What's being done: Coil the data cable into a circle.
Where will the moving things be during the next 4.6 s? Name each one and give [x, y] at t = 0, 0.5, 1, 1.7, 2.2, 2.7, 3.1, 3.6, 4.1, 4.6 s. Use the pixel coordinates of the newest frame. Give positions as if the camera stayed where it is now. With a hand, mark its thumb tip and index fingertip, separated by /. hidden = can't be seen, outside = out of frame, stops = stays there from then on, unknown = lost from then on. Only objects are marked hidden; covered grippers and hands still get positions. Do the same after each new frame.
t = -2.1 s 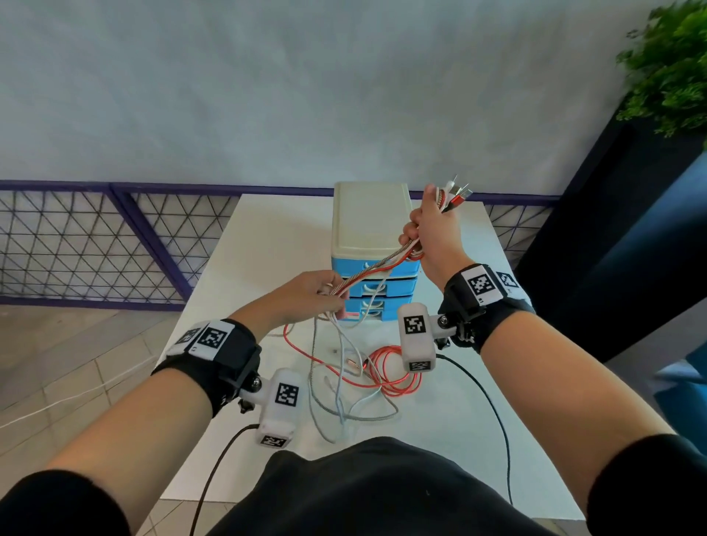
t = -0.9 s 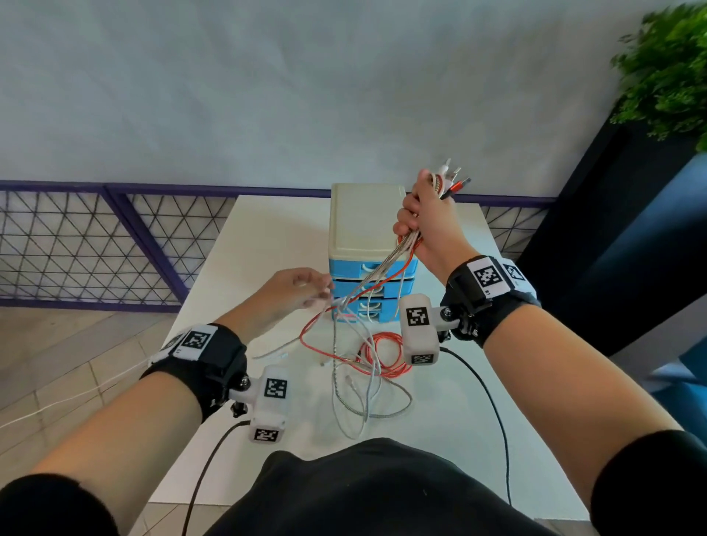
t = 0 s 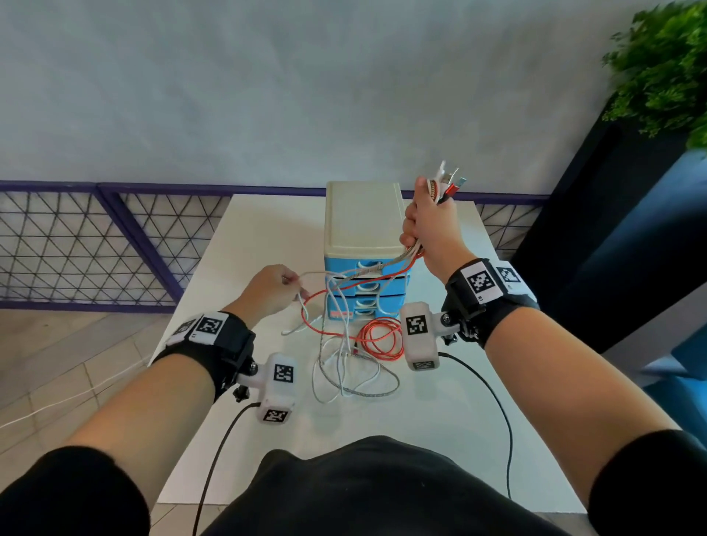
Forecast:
bundle of red, white and grey data cables: [362, 276] [365, 304] [373, 297] [356, 270] [355, 272] [361, 282] [365, 288] [365, 292] [367, 298] [363, 303]
left hand: [299, 281]/[302, 287] [344, 250]/[347, 251] [396, 281]/[383, 277] [317, 324]/[314, 330] [335, 248]/[333, 254] [355, 212]/[362, 210] [346, 226]/[354, 227] [346, 226]/[356, 226] [357, 234]/[375, 211] [324, 244]/[319, 243]
right hand: [420, 180]/[422, 202] [342, 237]/[355, 255] [370, 190]/[363, 225] [466, 177]/[456, 187] [395, 193]/[368, 199] [360, 233]/[361, 254] [362, 237]/[348, 247] [367, 244]/[345, 239] [356, 252]/[343, 258] [386, 221]/[372, 236]

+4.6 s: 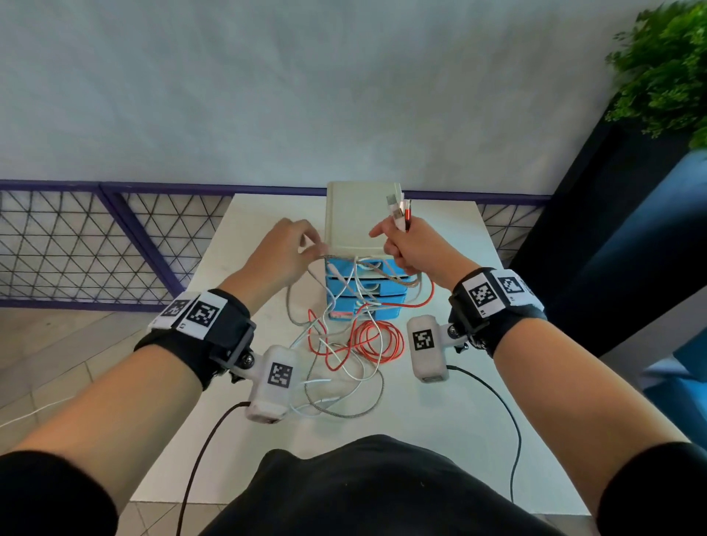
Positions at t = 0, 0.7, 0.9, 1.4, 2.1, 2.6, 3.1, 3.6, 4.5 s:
bundle of red, white and grey data cables: [362, 303] [364, 304] [370, 305] [368, 304] [366, 309] [382, 298] [372, 294] [370, 292] [369, 275]
left hand: [323, 244]/[318, 243] [322, 240]/[308, 271] [315, 268]/[284, 287] [328, 237]/[325, 262] [375, 236]/[359, 188] [377, 291]/[383, 307] [318, 333]/[310, 347] [404, 254]/[396, 251] [314, 311]/[298, 327]
right hand: [386, 221]/[372, 236] [394, 235]/[389, 253] [393, 248]/[401, 256] [371, 239]/[375, 260] [361, 208]/[368, 245] [388, 182]/[384, 190] [407, 177]/[400, 184] [382, 187]/[375, 190] [436, 178]/[422, 188]

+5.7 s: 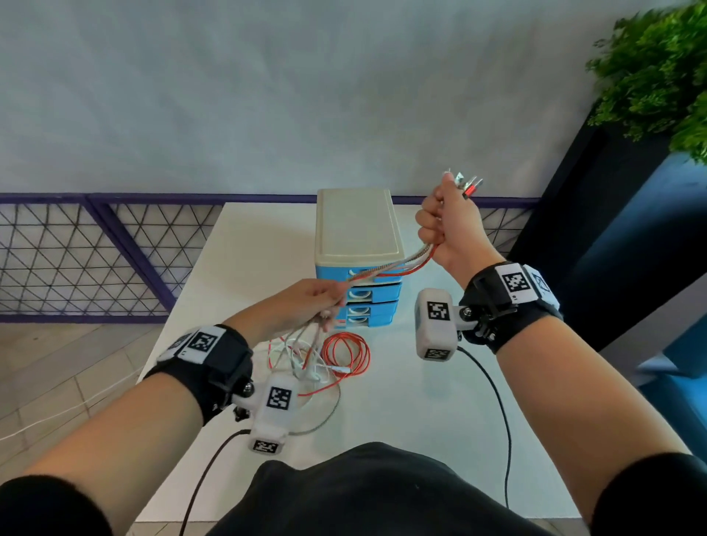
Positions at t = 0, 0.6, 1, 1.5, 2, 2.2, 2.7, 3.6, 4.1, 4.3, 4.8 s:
bundle of red, white and grey data cables: [362, 276] [362, 277] [366, 289] [363, 263] [385, 264] [386, 258] [373, 285] [379, 286] [382, 290] [381, 290] [383, 279]
left hand: [350, 282]/[346, 307] [342, 251]/[333, 270] [348, 250]/[338, 271] [361, 267]/[354, 291] [390, 261]/[379, 270] [394, 273]/[383, 284] [383, 301]/[372, 329] [373, 260]/[373, 281] [382, 271]/[370, 286] [384, 257]/[397, 296] [383, 255]/[394, 280]
right hand: [445, 176]/[443, 199] [368, 229]/[352, 247] [349, 267]/[341, 274] [380, 244]/[375, 251] [373, 214]/[372, 242] [364, 237]/[374, 247] [373, 217]/[374, 237] [377, 214]/[374, 225] [384, 206]/[384, 222] [378, 211]/[385, 227] [390, 202]/[382, 227]

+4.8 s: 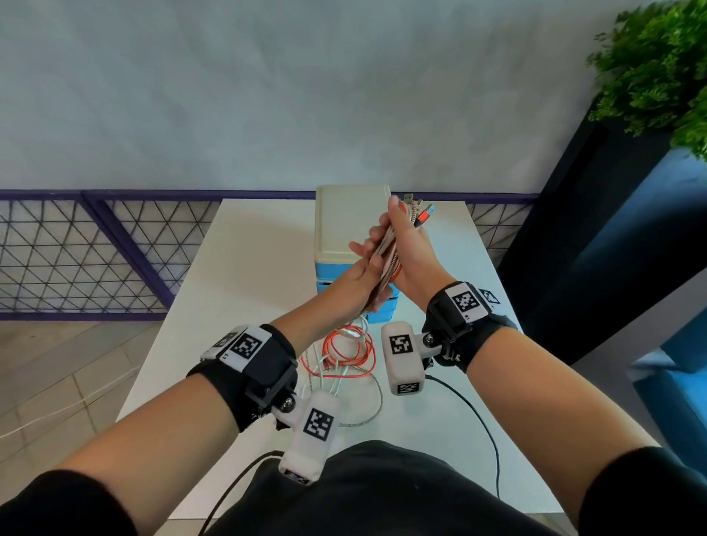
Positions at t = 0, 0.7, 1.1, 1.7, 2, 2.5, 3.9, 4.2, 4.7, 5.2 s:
bundle of red, white and grey data cables: [384, 276] [371, 292] [373, 296] [375, 296] [375, 295] [376, 295] [378, 299] [382, 300] [381, 296] [381, 294]
left hand: [385, 252]/[395, 277] [331, 286]/[350, 289] [309, 292]/[308, 296] [364, 291]/[358, 283] [346, 274]/[355, 284] [337, 268]/[342, 281] [323, 306]/[333, 320] [365, 321]/[346, 316] [257, 333]/[260, 337] [369, 261]/[366, 252]
right hand: [391, 198]/[383, 223] [422, 188]/[417, 213] [433, 192]/[426, 216] [414, 182]/[410, 206] [411, 187]/[407, 210] [415, 191]/[411, 211] [388, 199]/[390, 220] [392, 199]/[391, 215] [418, 194]/[414, 213] [383, 200]/[381, 218]

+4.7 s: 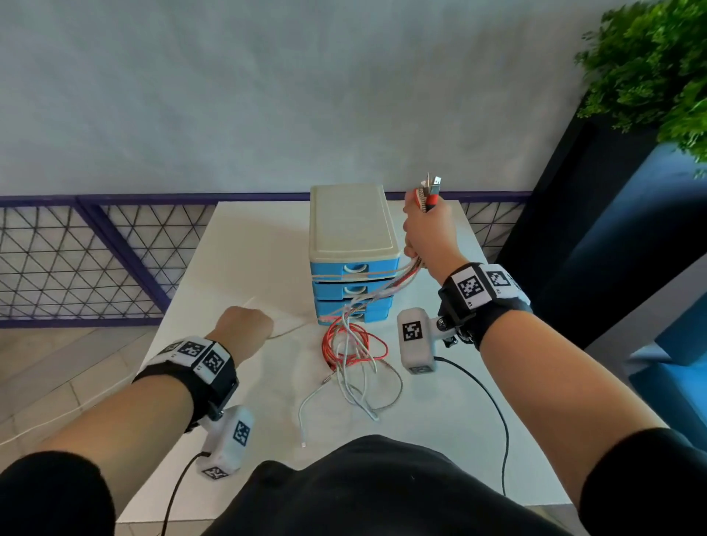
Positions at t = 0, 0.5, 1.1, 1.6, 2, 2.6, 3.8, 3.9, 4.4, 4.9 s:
bundle of red, white and grey data cables: [376, 294] [374, 291] [377, 280] [372, 281] [381, 282] [376, 278] [378, 266] [381, 252] [382, 266] [377, 254]
left hand: [253, 333]/[256, 337] [362, 258]/[359, 250] [382, 256]/[373, 302] [348, 282]/[348, 304] [351, 253]/[345, 267] [358, 252]/[346, 238] [326, 228]/[346, 287] [327, 243]/[330, 297] [381, 256]/[382, 265] [389, 268]/[370, 283]
right hand: [409, 192]/[406, 211] [375, 199]/[373, 216] [394, 193]/[395, 213] [430, 184]/[424, 200] [380, 222]/[376, 237] [353, 282]/[338, 274] [360, 267]/[351, 271] [371, 255]/[364, 257] [378, 208]/[363, 245] [359, 229]/[363, 240]

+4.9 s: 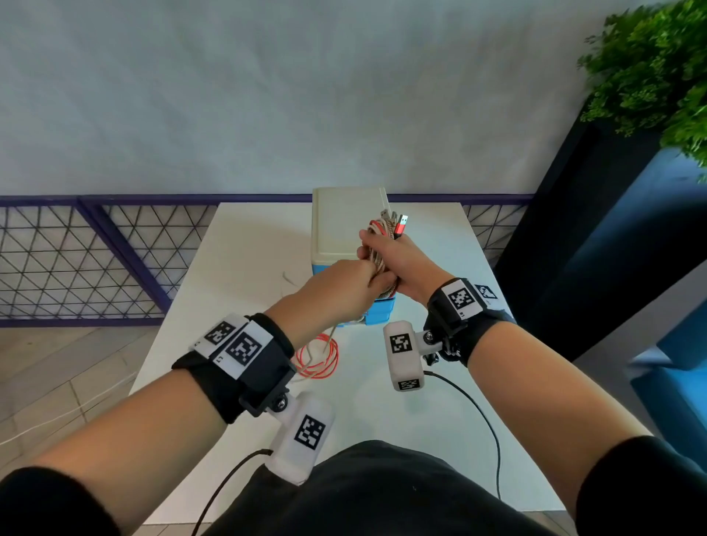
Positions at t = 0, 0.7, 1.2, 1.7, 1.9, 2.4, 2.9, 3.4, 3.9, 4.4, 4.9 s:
bundle of red, white and grey data cables: [380, 257] [378, 271] [380, 275] [381, 265] [384, 266] [386, 268] [375, 280] [383, 264] [393, 254] [384, 258] [389, 251]
left hand: [392, 271]/[373, 286] [380, 293]/[360, 317] [314, 347]/[311, 355] [372, 276]/[387, 287] [370, 267]/[363, 313] [346, 260]/[340, 265] [354, 264]/[342, 259] [335, 253]/[338, 286] [340, 254]/[344, 278] [377, 253]/[373, 266] [389, 274]/[376, 274]
right hand: [362, 232]/[365, 243] [396, 193]/[402, 213] [431, 182]/[431, 195] [385, 194]/[390, 210] [398, 186]/[405, 204] [368, 226]/[363, 240] [349, 287]/[346, 287] [365, 262]/[363, 255] [387, 249]/[385, 245] [388, 213]/[372, 236] [359, 240]/[366, 247]

